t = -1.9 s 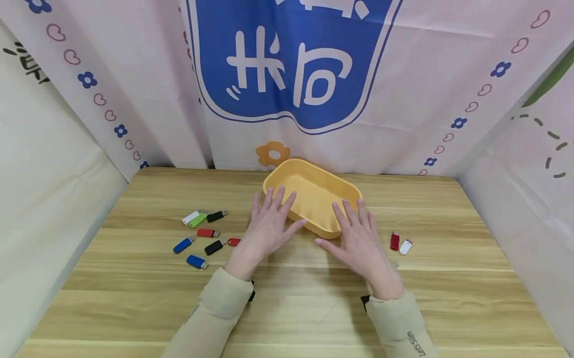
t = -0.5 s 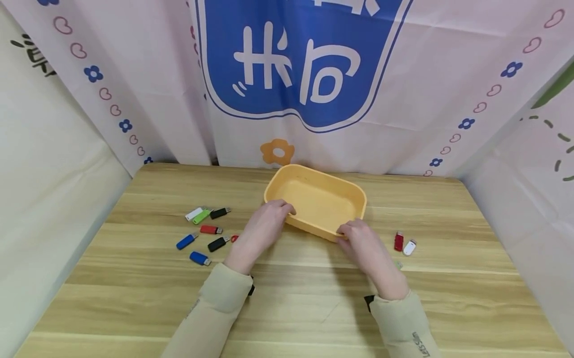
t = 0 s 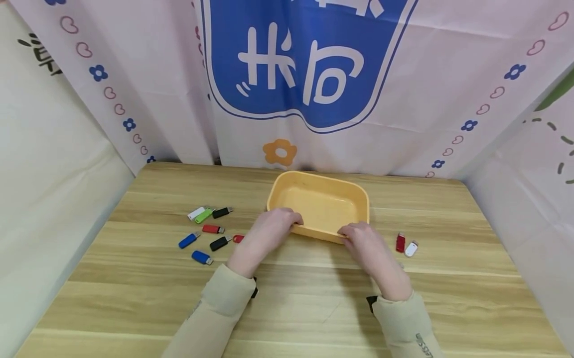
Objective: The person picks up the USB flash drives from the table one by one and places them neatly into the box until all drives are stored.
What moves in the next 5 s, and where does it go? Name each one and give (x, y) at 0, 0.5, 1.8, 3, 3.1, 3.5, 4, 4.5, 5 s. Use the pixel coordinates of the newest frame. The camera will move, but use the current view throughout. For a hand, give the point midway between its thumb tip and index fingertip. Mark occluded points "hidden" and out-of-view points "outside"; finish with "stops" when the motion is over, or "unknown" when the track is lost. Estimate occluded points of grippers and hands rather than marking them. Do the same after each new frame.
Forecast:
red USB flash drive: (239, 239) (239, 239) (239, 239) (239, 239) (239, 239) (250, 239) (250, 226) (247, 199) (268, 200)
left hand: (290, 226) (291, 235) (274, 215) (241, 236) (241, 236) (242, 239) (245, 227) (246, 200) (265, 199)

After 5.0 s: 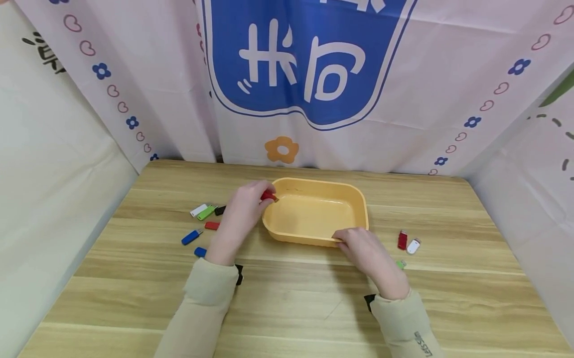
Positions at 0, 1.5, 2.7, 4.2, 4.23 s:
left hand: (266, 196) (278, 209) (278, 205) stops

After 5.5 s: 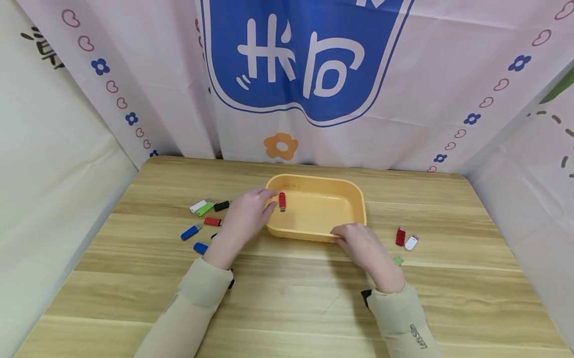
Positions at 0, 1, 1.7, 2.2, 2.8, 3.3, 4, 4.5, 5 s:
black USB flash drive: (214, 236) (214, 236) (222, 235) (224, 235) (234, 219) (240, 197) (256, 193) (277, 203) (287, 204)
left hand: (269, 200) (218, 221) (213, 235) (215, 237) (226, 220) (238, 198) (254, 193) (273, 205) (285, 206)

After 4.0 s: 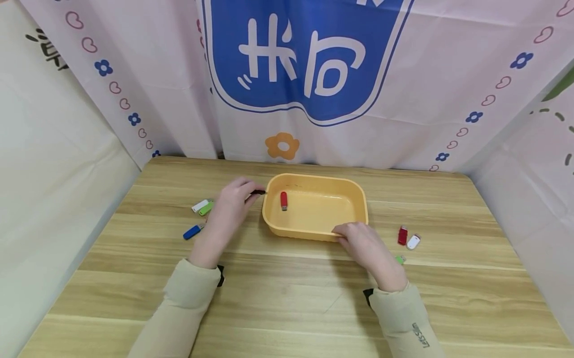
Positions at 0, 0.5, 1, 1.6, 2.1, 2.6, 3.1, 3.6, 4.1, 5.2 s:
black USB flash drive: (257, 192) (278, 201) (289, 203) (295, 200) stops
left hand: (256, 192) (275, 204) (286, 205) stops

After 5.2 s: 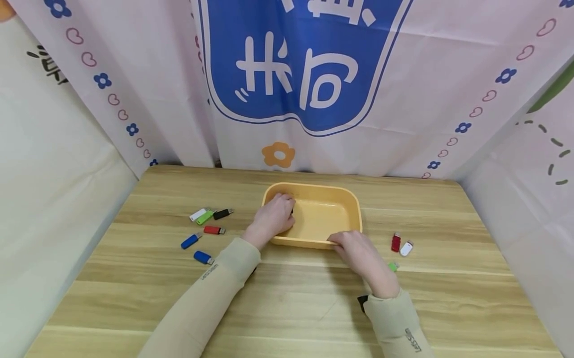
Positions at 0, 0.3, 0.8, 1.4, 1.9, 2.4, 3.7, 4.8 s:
blue USB flash drive: (204, 258) (204, 258) (204, 258) (204, 258) (204, 258) (204, 258) (218, 247) (252, 215)
left hand: (284, 210) (287, 205) (286, 201) (250, 218) (215, 242) (200, 258) (211, 251) (247, 217)

